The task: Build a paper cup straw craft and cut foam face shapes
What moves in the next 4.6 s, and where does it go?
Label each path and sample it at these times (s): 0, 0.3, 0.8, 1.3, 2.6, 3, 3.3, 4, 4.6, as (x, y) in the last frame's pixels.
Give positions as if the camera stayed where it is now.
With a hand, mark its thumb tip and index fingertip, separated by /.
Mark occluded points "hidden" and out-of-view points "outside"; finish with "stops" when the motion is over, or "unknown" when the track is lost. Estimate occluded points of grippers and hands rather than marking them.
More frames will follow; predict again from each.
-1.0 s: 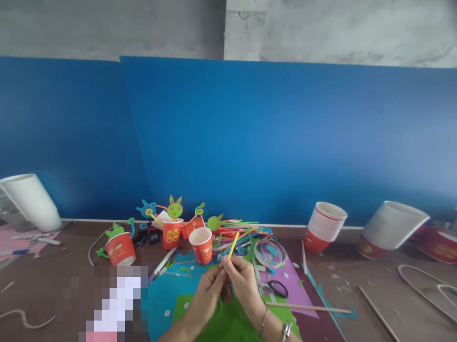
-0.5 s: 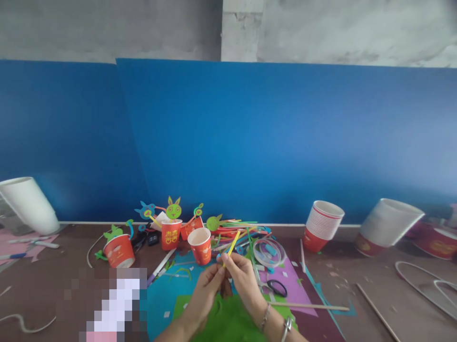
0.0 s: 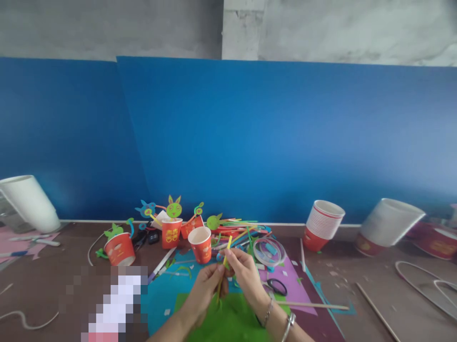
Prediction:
right hand: (225, 250)/(221, 262) (226, 251)/(219, 262) (225, 254)/(221, 269) (225, 255)/(221, 272) (223, 256)/(222, 268) (221, 258)/(219, 272) (224, 255)/(220, 264) (224, 255)/(221, 267) (222, 259)/(220, 273)

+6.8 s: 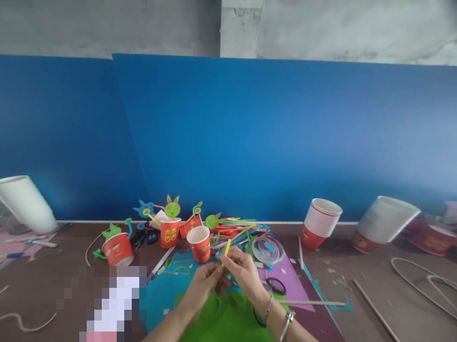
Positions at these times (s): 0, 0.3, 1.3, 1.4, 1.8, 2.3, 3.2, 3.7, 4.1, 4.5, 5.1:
yellow straw: (224, 259) (223, 260) (205, 257) (205, 257) (194, 262) (200, 266) (200, 261) (210, 267) (211, 269) (208, 267) (214, 267)
blue straw: hidden hidden hidden (233, 225) (216, 254) (233, 258) (220, 258) (224, 265) (224, 268) stops
long green straw: hidden hidden hidden hidden (234, 229) (266, 226) (284, 256) stops
left hand: (226, 265)/(228, 279) (226, 265)/(227, 273) (217, 257)/(218, 264) (217, 257)/(218, 263) (215, 260)/(208, 250) (217, 260)/(217, 264) (216, 258)/(216, 258) (224, 268)/(223, 266) (222, 271)/(225, 271) (227, 272)/(227, 273) (230, 273)/(229, 277)
right hand: (221, 255)/(223, 267) (220, 255)/(221, 271) (242, 225)/(238, 225) (242, 224)/(238, 225) (230, 243)/(223, 245) (257, 225)/(251, 224) (226, 260)/(221, 261) (232, 265)/(228, 266) (231, 267)/(227, 269) stops

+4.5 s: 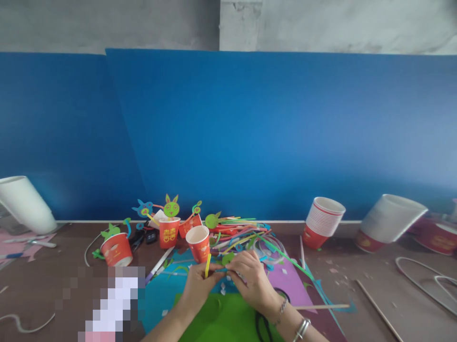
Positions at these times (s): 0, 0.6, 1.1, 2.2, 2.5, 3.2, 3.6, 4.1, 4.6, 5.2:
yellow straw: (207, 268) (213, 267) (219, 270) (217, 268) (217, 269) (220, 266) (220, 268) (221, 270) (221, 267) (218, 266)
blue straw: (223, 271) (224, 272) (227, 272) (234, 251) (234, 252) (237, 257) (235, 255) (234, 258) stops
left hand: (226, 273)/(227, 273) (229, 274)/(229, 277) (234, 295)/(230, 275) (231, 274)/(231, 291) (232, 275)/(232, 291) (234, 274)/(235, 288) (233, 274)/(233, 293) (233, 274)/(233, 293) (232, 273)/(231, 289) (232, 273)/(229, 292)
right hand: (230, 270)/(226, 272) (231, 269)/(225, 271) (231, 266)/(224, 268) (226, 264)/(229, 274) (225, 267)/(229, 277) (230, 261)/(229, 275) (230, 259)/(226, 270) (229, 262)/(224, 280) (229, 263)/(225, 283) (230, 261)/(228, 280)

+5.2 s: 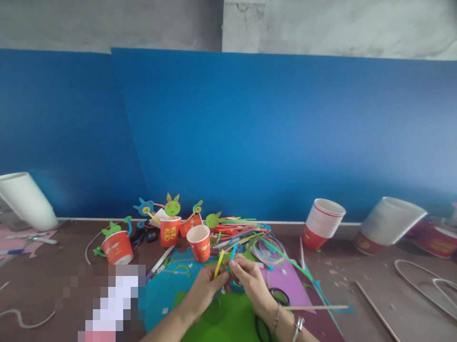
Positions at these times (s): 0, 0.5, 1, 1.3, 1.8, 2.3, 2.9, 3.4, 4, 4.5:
blue straw: (231, 259) (230, 260) (230, 261) (230, 261) (230, 261) (233, 258) (236, 258) (235, 259) (235, 259) (230, 270)
left hand: (232, 272)/(229, 291) (233, 273)/(229, 291) (229, 269)/(226, 289) (228, 268)/(228, 284) (228, 267)/(225, 285) (228, 266)/(225, 286) (226, 266)/(227, 284) (227, 268)/(224, 288) (226, 267)/(225, 281) (230, 270)/(230, 292)
right hand: (230, 261)/(228, 279) (229, 265)/(222, 286) (228, 265)/(223, 290) (229, 263)/(223, 271) (228, 264)/(225, 288) (228, 262)/(227, 273) (229, 261)/(230, 275) (226, 265)/(226, 274) (228, 264)/(227, 276) (231, 260)/(231, 275)

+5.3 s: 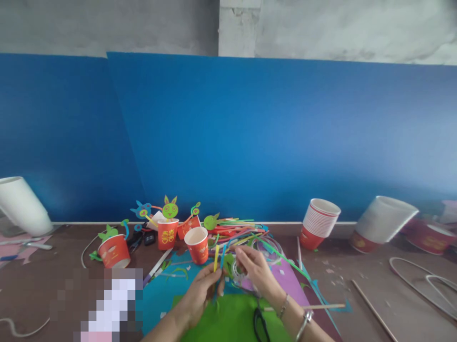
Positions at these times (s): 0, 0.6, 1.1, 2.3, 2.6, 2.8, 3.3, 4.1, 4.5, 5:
yellow straw: (216, 263) (220, 267) (213, 279) (220, 283) (219, 288) (218, 288) (217, 290) (218, 295) (216, 292) (213, 272)
blue straw: (221, 268) (224, 263) (217, 267) (225, 288) (222, 295) (222, 294) (222, 295) (224, 300) (221, 292) (215, 277)
pale pink straw: hidden hidden (230, 223) (224, 278) (221, 286) (220, 286) (220, 287) (221, 290) (219, 289) (214, 275)
left hand: (224, 268)/(225, 276) (224, 269)/(228, 273) (223, 267)/(224, 267) (231, 272)/(234, 279) (228, 272)/(233, 280) (229, 272)/(232, 280) (229, 270)/(231, 279) (230, 275)/(234, 283) (226, 269)/(227, 281) (221, 263)/(222, 273)
right hand: (236, 250)/(231, 259) (241, 230)/(234, 231) (241, 229)/(238, 232) (226, 255)/(223, 250) (223, 260)/(220, 253) (223, 258)/(220, 254) (223, 258)/(222, 270) (222, 261)/(218, 263) (235, 248)/(229, 250) (247, 278)/(240, 277)

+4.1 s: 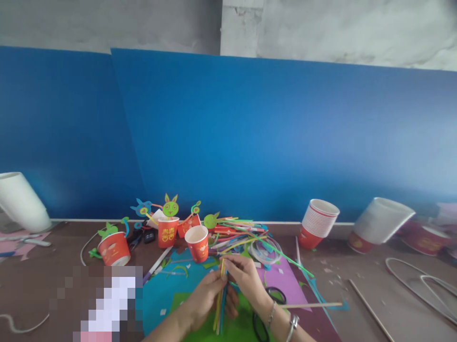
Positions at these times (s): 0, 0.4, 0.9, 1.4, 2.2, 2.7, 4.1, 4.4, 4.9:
yellow straw: (218, 293) (216, 289) (213, 270) (214, 271) (217, 272) (218, 273) (218, 277) (218, 279) (217, 274)
blue straw: (224, 297) (221, 289) (215, 275) (216, 272) (216, 267) (216, 268) (219, 271) (219, 273) (217, 268)
pale pink straw: (221, 288) (219, 286) (214, 273) (214, 271) (213, 266) (215, 267) (216, 270) (216, 271) (214, 268)
small clear tape roll: (239, 268) (239, 268) (240, 270) (231, 269) (229, 271) (230, 273) (232, 274) (234, 276) (231, 271)
left hand: (231, 273)/(233, 281) (226, 267)/(227, 279) (222, 261)/(222, 271) unknown
right hand: (222, 259)/(218, 262) (235, 246)/(229, 249) (246, 277)/(239, 275) (234, 270)/(232, 274) (228, 270)/(234, 283) (233, 273)/(234, 287) (235, 274)/(236, 289) (236, 275)/(238, 289) (234, 271)/(234, 283)

